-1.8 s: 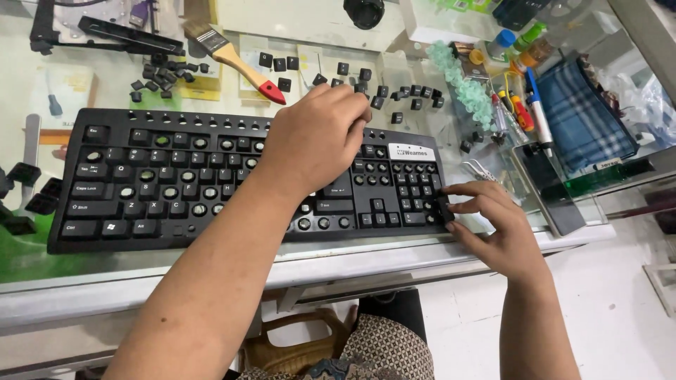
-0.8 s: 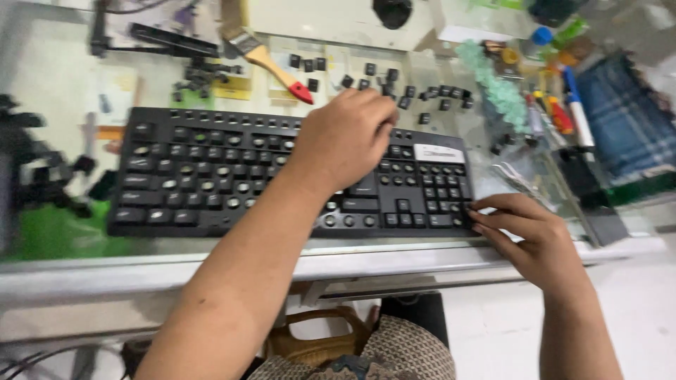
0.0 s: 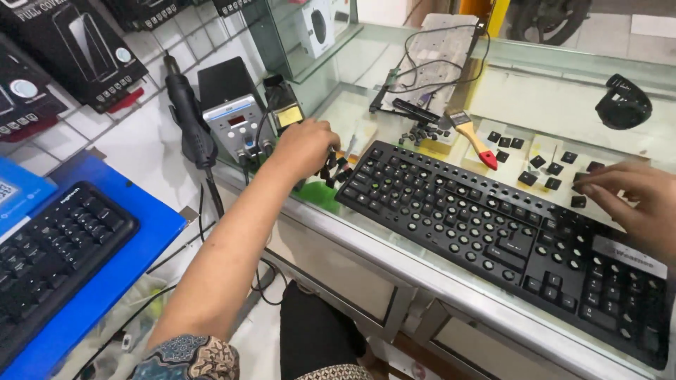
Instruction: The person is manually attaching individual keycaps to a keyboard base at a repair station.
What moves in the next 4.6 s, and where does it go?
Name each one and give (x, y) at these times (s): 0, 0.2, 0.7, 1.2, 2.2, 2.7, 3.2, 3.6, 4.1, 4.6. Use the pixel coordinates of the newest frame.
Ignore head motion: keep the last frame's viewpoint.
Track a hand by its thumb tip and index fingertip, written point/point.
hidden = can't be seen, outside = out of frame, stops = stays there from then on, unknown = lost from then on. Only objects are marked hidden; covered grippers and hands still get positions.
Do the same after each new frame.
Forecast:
small black square keycap: hidden hidden (359, 140) (364, 160) (436, 200) (445, 214) (446, 212) hidden hidden hidden
small black square keycap: hidden hidden hidden hidden hidden hidden hidden hidden (341, 157) (377, 177)
left hand: (312, 145)/(337, 150) (331, 158)/(338, 150) (352, 146)/(362, 129) (358, 167)/(362, 157) (429, 206)/(437, 192) (442, 218)/(444, 212) (440, 217)/(450, 216) (428, 206)/(437, 196) (343, 162)/(338, 158) (387, 188)/(382, 168)
right hand: (585, 186)/(576, 186) (592, 208)/(583, 206) (593, 208)/(579, 204) (591, 214)/(579, 209) (580, 219)/(569, 210) (580, 221)/(569, 210) (562, 232)/(552, 217) (556, 231)/(547, 216) stops

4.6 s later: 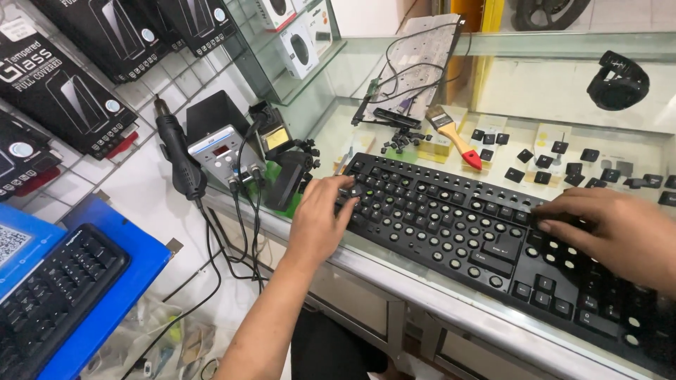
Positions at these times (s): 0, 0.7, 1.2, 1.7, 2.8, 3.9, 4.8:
long black spacebar keycap: hidden hidden hidden hidden hidden (374, 159) (394, 218)
small black square keycap: (348, 192) (353, 206) (489, 251) hidden hidden hidden hidden
left hand: (359, 202)/(351, 182) (367, 218)/(352, 199) (518, 281)/(493, 247) (460, 241)/(463, 224) (321, 156)/(328, 148) (373, 177)/(368, 139) (360, 218)/(371, 207)
right hand: (543, 227)/(534, 215) (528, 235)/(514, 214) (501, 260)/(485, 230) (504, 251)/(489, 212) (539, 229)/(535, 200) (544, 221)/(534, 193) (428, 231)/(418, 217)

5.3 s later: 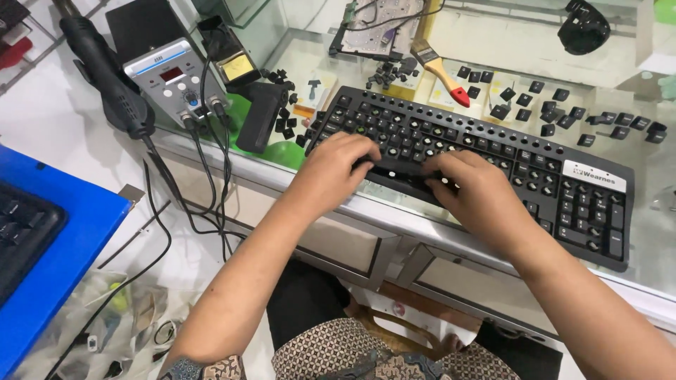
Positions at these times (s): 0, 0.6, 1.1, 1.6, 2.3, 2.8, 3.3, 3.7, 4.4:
long black spacebar keycap: (399, 168) (393, 174) (394, 174) (395, 175) (398, 177) (400, 154) (411, 145) (398, 168) (399, 171)
left hand: (369, 165)/(378, 161) (363, 168)/(372, 164) (361, 168)/(370, 168) (362, 168)/(371, 169) (366, 169)/(375, 170) (384, 174)/(392, 147) (400, 187)/(409, 156) (379, 175)/(387, 156) (369, 162)/(374, 154)
right hand: (432, 184)/(425, 170) (427, 188)/(423, 167) (425, 192)/(421, 177) (427, 192)/(422, 181) (428, 193)/(421, 171) (442, 157)/(460, 117) (406, 176)/(414, 147) (423, 177)/(413, 157) (428, 184)/(425, 172)

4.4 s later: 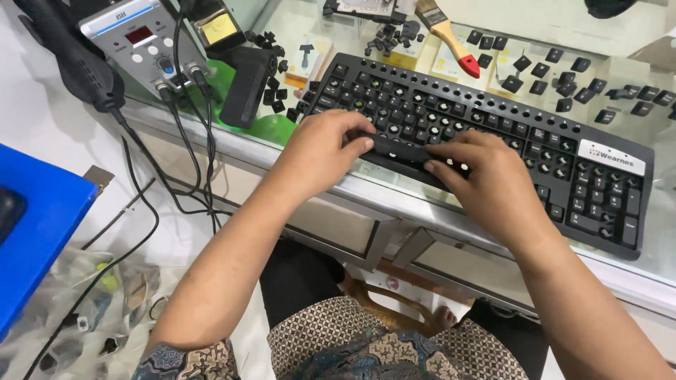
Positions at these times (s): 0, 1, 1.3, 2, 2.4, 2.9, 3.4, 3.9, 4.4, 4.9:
small black square keycap: hidden hidden hidden hidden (307, 46) (393, 33) (526, 107) (510, 134) (467, 170) (465, 175)
left hand: (366, 140)/(372, 130) (365, 145)/(371, 134) (363, 148)/(372, 135) (362, 141)/(372, 138) (308, 45)/(309, 42) (385, 48)/(398, 15) (535, 117)/(539, 91) (502, 145)/(512, 127) (377, 169)/(362, 111) (376, 168)/(361, 116)
right hand: (431, 165)/(428, 152) (430, 168)/(426, 155) (427, 166)/(423, 156) (428, 166)/(425, 154) (579, 76)/(573, 75) (553, 99)/(544, 94) (532, 119)/(535, 94) (512, 145)/(511, 124) (472, 178)/(464, 167) (472, 187)/(475, 178)

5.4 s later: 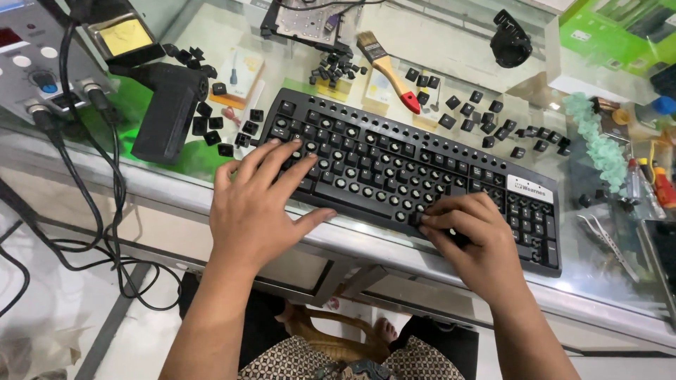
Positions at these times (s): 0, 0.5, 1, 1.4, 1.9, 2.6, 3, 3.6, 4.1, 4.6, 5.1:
small black square keycap: (416, 218) (417, 220) (432, 211) (416, 221) (423, 216) (420, 218) (419, 218) (421, 218) (414, 219) stops
right hand: (422, 231)/(424, 227) (426, 235)/(423, 221) (437, 222)/(431, 204) (428, 232)/(415, 211) (436, 228)/(426, 215) (433, 232)/(423, 210) (429, 232)/(423, 218) (429, 228)/(428, 216) (425, 225)/(430, 225) stops

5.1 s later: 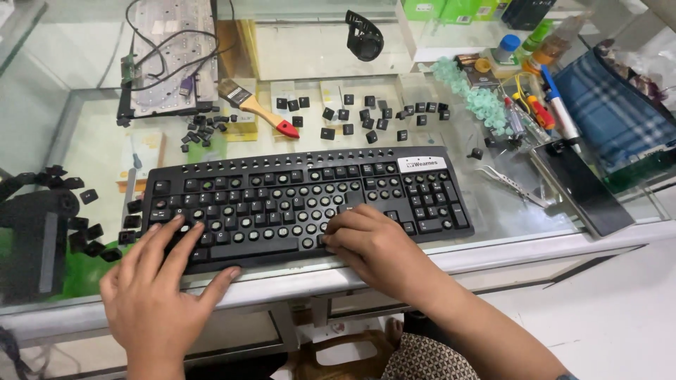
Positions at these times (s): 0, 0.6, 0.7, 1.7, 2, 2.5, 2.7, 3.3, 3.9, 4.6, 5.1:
small black square keycap: hidden (399, 73) (390, 75) (297, 238) (292, 244) (291, 243) (290, 246) (293, 245) (294, 242) (304, 238) (309, 238)
left hand: (234, 265)/(198, 227) (237, 266)/(198, 222) (239, 266)/(200, 221) (234, 266)/(181, 216) (232, 269)/(179, 221) (234, 268)/(182, 223) (234, 268)/(183, 222) (236, 268)/(183, 222) (234, 266)/(185, 223) (209, 263)/(144, 220) (183, 259)/(140, 218)
right hand: (327, 249)/(329, 246) (403, 73)/(397, 74) (394, 82)/(390, 77) (307, 239)/(301, 236) (308, 245)/(299, 240) (306, 245)/(303, 245) (306, 244)/(297, 243) (311, 241)/(301, 237) (311, 239)/(304, 237) (332, 236)/(306, 234) (357, 191)/(325, 183)

